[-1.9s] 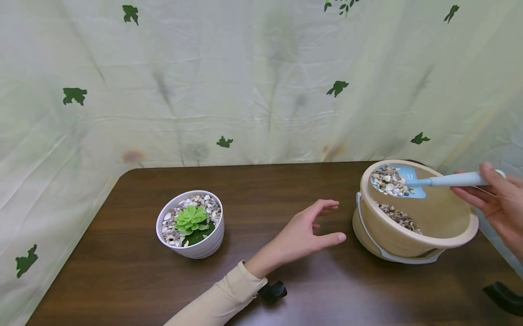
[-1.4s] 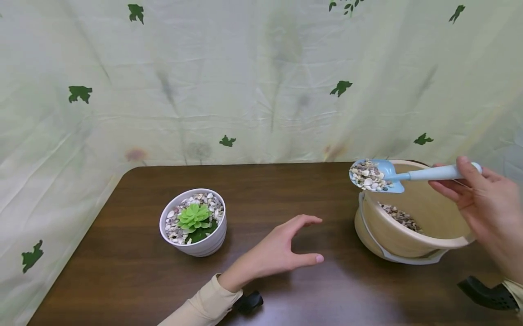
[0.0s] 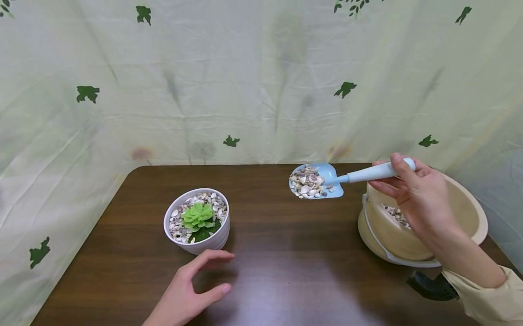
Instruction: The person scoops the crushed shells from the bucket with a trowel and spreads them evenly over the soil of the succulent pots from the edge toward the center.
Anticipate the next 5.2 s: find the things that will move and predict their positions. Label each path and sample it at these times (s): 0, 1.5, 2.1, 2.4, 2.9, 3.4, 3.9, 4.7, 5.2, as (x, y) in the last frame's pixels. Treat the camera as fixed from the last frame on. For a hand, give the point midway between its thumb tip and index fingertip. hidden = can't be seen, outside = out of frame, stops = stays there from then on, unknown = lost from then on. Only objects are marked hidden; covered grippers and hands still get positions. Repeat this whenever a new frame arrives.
light blue trowel: (342, 178) (282, 198) (266, 193) (262, 191) (257, 187) (258, 186) (256, 186) (260, 188) (262, 191)
left hand: (223, 269) (170, 219) (177, 215) (177, 215) (179, 217) stops
right hand: (387, 165) (317, 177) (295, 176) (288, 175) (282, 171) (282, 170) (280, 170) (285, 172) (287, 175)

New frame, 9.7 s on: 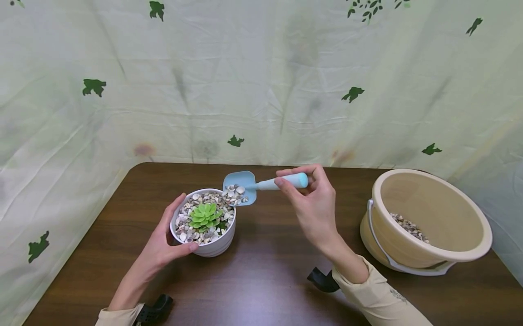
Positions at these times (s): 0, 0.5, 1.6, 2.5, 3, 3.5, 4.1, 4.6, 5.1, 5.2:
light blue trowel: (258, 186) (259, 185) (259, 189) (258, 190) (257, 192) (256, 195) (270, 184) (317, 172) (359, 167) (376, 162)
right hand: (277, 179) (277, 180) (275, 187) (272, 192) (270, 197) (272, 204) (299, 180) (355, 161) (407, 151) (429, 147)

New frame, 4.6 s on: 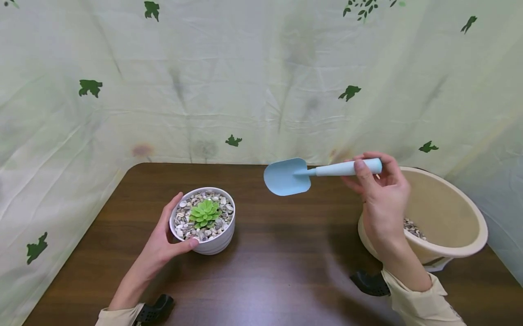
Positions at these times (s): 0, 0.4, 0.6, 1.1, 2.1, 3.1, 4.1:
light blue trowel: (314, 171) (355, 165) (372, 160) (426, 158) (416, 204) (408, 207) (404, 207)
right hand: (351, 159) (402, 149) (424, 145) (487, 138) (420, 167) (404, 177) (409, 175)

